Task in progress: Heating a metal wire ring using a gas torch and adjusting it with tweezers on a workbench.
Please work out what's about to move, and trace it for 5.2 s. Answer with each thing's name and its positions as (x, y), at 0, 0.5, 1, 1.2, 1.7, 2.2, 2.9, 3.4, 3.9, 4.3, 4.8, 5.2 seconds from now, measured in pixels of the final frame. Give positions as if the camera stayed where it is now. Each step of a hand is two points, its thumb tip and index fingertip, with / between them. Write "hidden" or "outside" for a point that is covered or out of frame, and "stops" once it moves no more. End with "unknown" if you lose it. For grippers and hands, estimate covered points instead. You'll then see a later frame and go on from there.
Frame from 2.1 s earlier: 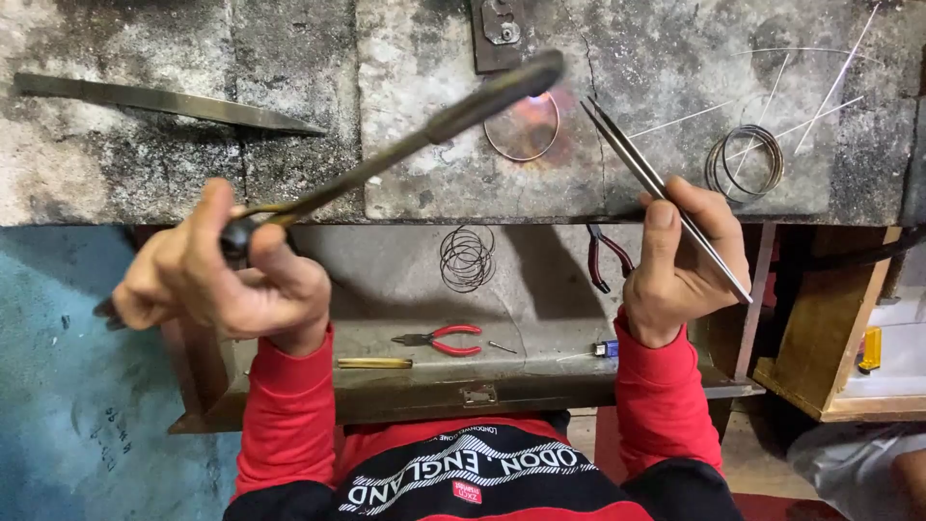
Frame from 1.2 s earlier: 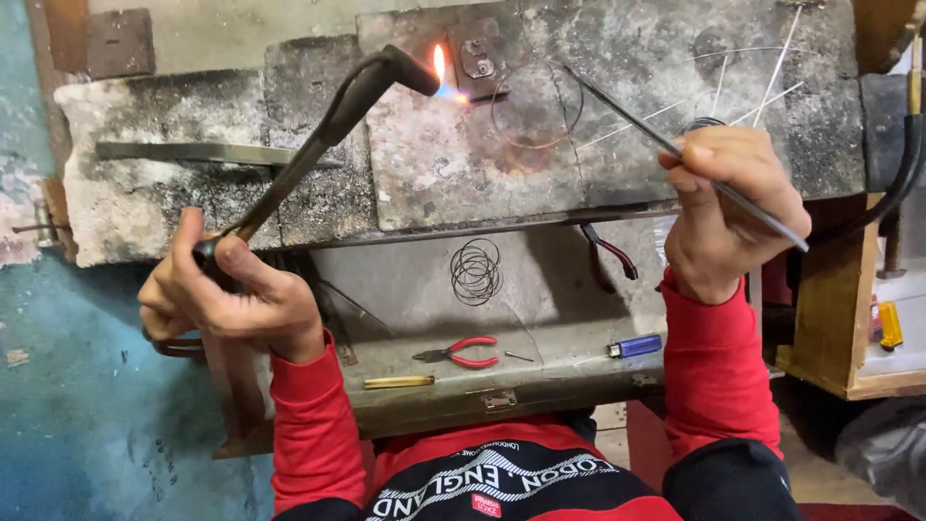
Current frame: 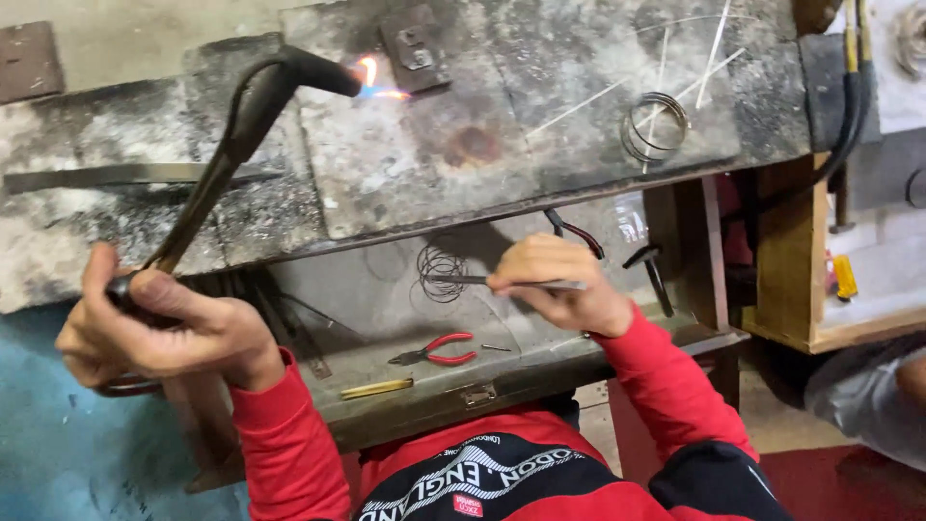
gas torch: (220, 166) (220, 166) (220, 166) (218, 167) (222, 166) (228, 172) (227, 168) (228, 171) (221, 176) (227, 174) (247, 177) (258, 179)
steel tweezers: (506, 282) (720, 243) (741, 187) (730, 193) (692, 211) (601, 148) (718, 107) (699, 110) (756, 179) (697, 204) (551, 239) (574, 177)
metal wire ring: hidden hidden hidden hidden hidden (638, 122) (638, 122) (638, 122) (638, 122) (558, 126) (440, 131) (420, 124)
bunch of wire rings: (654, 126) (654, 126) (654, 126) (654, 123) (648, 112) (536, 73) (528, 69) stops
left hand: (138, 288)/(109, 246) (141, 284)/(107, 244) (139, 282)/(114, 244) (133, 284)/(106, 246) (141, 283)/(113, 246) (144, 285)/(123, 247) (146, 282)/(122, 244) (142, 283)/(117, 245) (147, 284)/(122, 250) (138, 282)/(116, 249) (146, 286)/(118, 253) (156, 286)/(129, 250)
right hand: (500, 291)/(492, 286) (726, 219)/(692, 238) (751, 173)/(749, 172) (730, 177)/(733, 176) (678, 202)/(689, 201) (588, 151)/(593, 148) (706, 97)/(718, 84) (695, 102)/(698, 91) (754, 171)/(759, 159) (684, 194)/(675, 186) (566, 265)/(549, 247) (570, 179)/(575, 160)

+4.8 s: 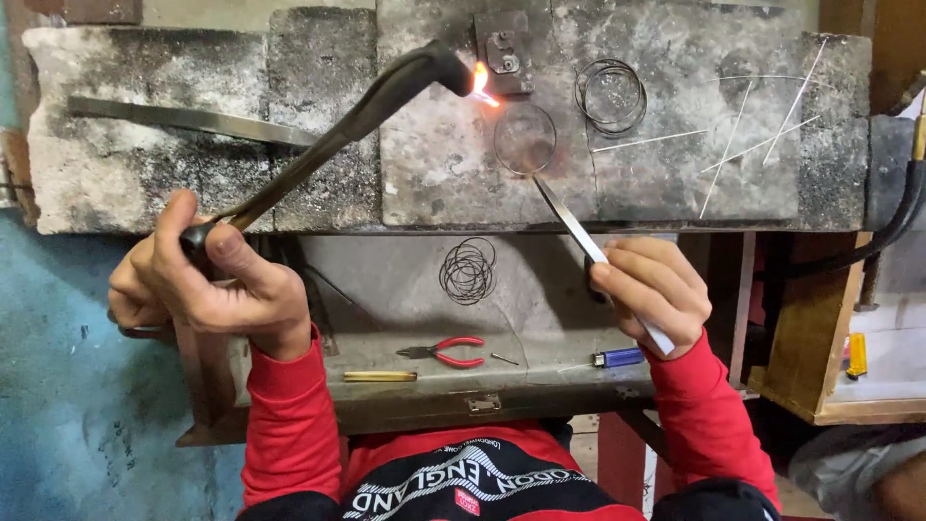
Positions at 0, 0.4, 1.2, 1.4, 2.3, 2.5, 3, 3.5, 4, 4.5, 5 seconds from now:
gas torch: (326, 148) (335, 152) (412, 156) (388, 149) (405, 161) (378, 155) (402, 167) (344, 167) (335, 179) (352, 201) (357, 208)
steel tweezers: (602, 265) (639, 209) (637, 207) (629, 203) (597, 251) (578, 244) (559, 243) (589, 244) (575, 245) stops
metal wire ring: (524, 139) (515, 130) (515, 130) (515, 130) (515, 130) (515, 130) (515, 130) (513, 121) stops
left hand: (215, 238)/(185, 199) (225, 240)/(196, 198) (306, 222)/(267, 179) (283, 223)/(244, 183) (300, 229)/(261, 186) (273, 231)/(227, 188) (294, 238)/(250, 195) (232, 250)/(189, 212) (220, 256)/(185, 221) (231, 270)/(202, 234) (237, 273)/(209, 237)
right hand: (614, 293)/(598, 272) (635, 210)/(644, 193) (625, 208)/(639, 192) (626, 206)/(635, 192) (594, 259)/(600, 245) (577, 250)/(582, 242) (556, 249)/(561, 245) (584, 254)/(595, 251) (571, 254)/(577, 249) (565, 251)/(571, 249) (564, 251)/(567, 249)

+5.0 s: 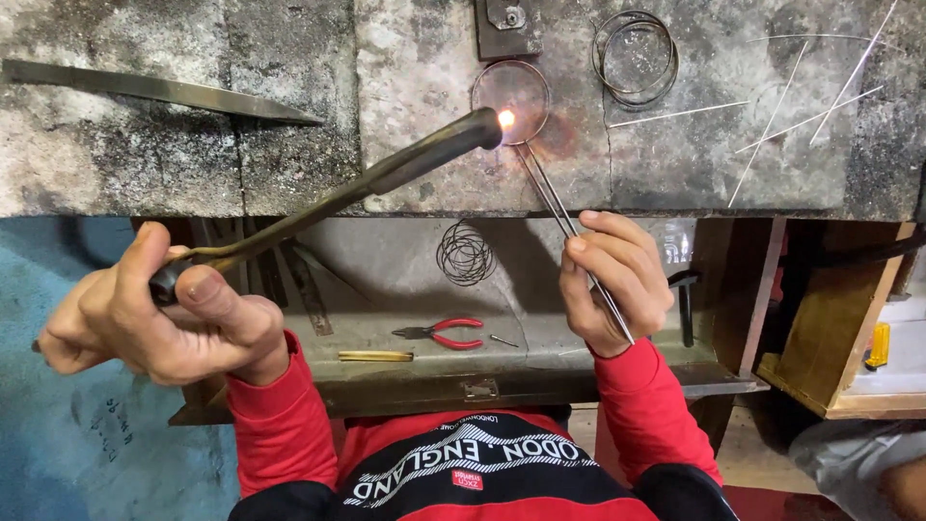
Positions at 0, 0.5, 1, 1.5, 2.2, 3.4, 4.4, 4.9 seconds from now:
gas torch: (333, 200) (310, 196) (298, 174) (306, 166) (293, 180) (299, 195) (304, 195) (349, 132)
left hand: (188, 282)/(162, 234) (165, 278)/(137, 236) (160, 269)/(116, 228) (163, 281)/(122, 226) (156, 276)/(111, 236) (159, 291)/(108, 239) (167, 286)/(122, 239) (218, 228)/(160, 171)

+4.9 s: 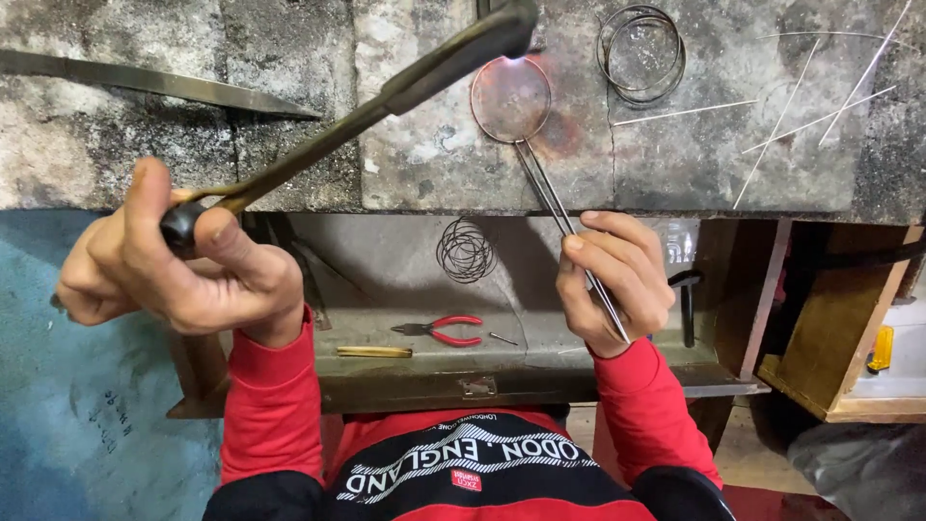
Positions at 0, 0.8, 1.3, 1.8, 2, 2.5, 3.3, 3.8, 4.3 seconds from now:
gas torch: (347, 127) (389, 196) (355, 209) (291, 162) (302, 129) (372, 147) (342, 186) (342, 128) (372, 158)
left hand: (211, 225)/(153, 166) (234, 275)/(188, 214) (201, 298)/(158, 234) (150, 271)/(97, 211) (168, 235)/(115, 176) (216, 239)/(160, 169) (192, 261)/(145, 199) (197, 228)/(138, 166) (211, 234)/(160, 166)
right hand: (571, 240)/(570, 246) (571, 241)/(571, 245) (571, 242)/(572, 246) (572, 239)/(571, 246) (570, 240)/(569, 246) (572, 240)/(570, 244) (584, 246)/(589, 245) stops

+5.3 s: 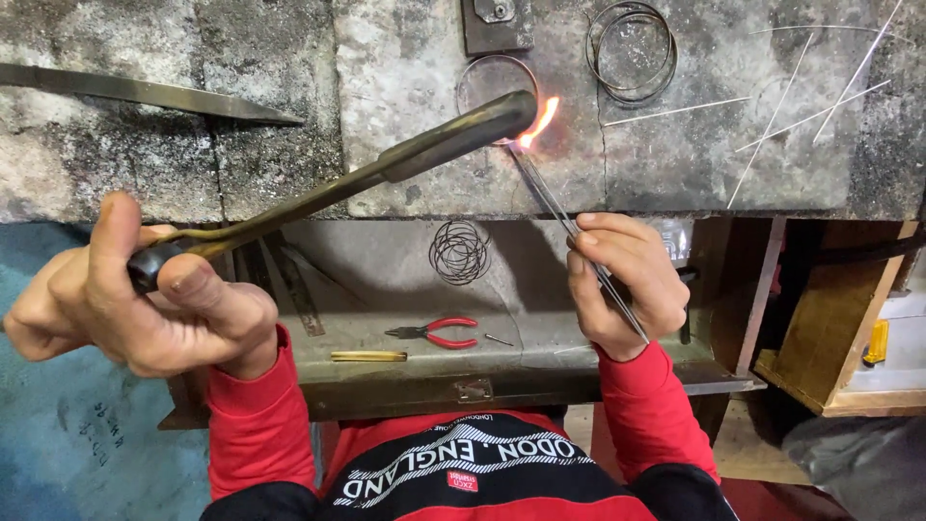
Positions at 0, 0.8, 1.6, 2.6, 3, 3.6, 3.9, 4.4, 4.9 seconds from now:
gas torch: (342, 188) (352, 190) (348, 185) (333, 146) (317, 142) (306, 143) (279, 154) (273, 159) (286, 197)
left hand: (178, 273)/(124, 200) (221, 260)/(181, 209) (225, 257)/(186, 209) (225, 226)/(181, 187) (204, 226)/(164, 182) (188, 240)/(144, 187) (157, 267)/(96, 205) (145, 276)/(81, 217) (143, 306)/(92, 245)

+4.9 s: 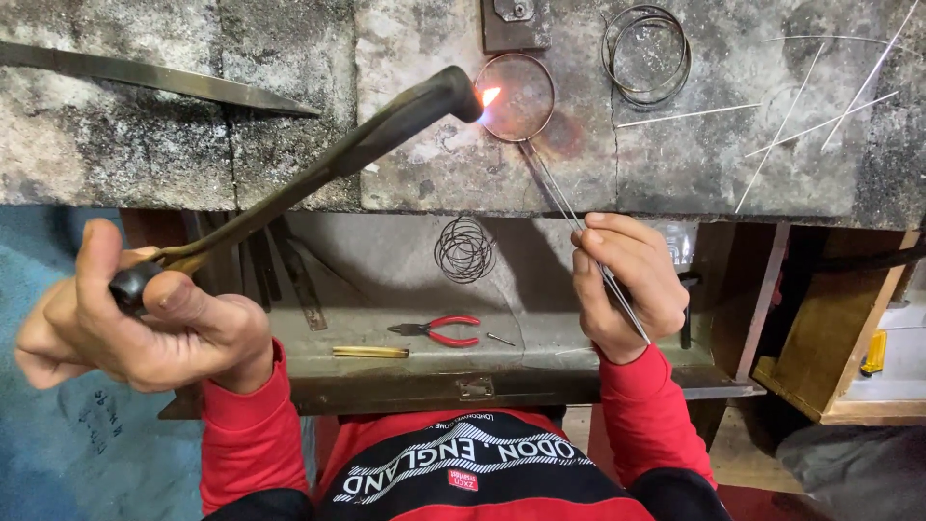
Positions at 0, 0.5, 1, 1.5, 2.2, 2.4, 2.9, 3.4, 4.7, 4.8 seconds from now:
gas torch: (301, 187) (317, 197) (296, 187) (301, 177) (344, 159) (323, 158) (298, 187) (331, 206) (326, 138) (336, 132)
left hand: (160, 289)/(108, 228) (177, 289)/(131, 229) (158, 293)/(102, 234) (161, 276)/(114, 224) (201, 267)/(112, 199) (183, 267)/(98, 202) (159, 295)/(89, 230) (177, 301)/(121, 232) (180, 242)/(119, 180) (191, 233)/(131, 178)

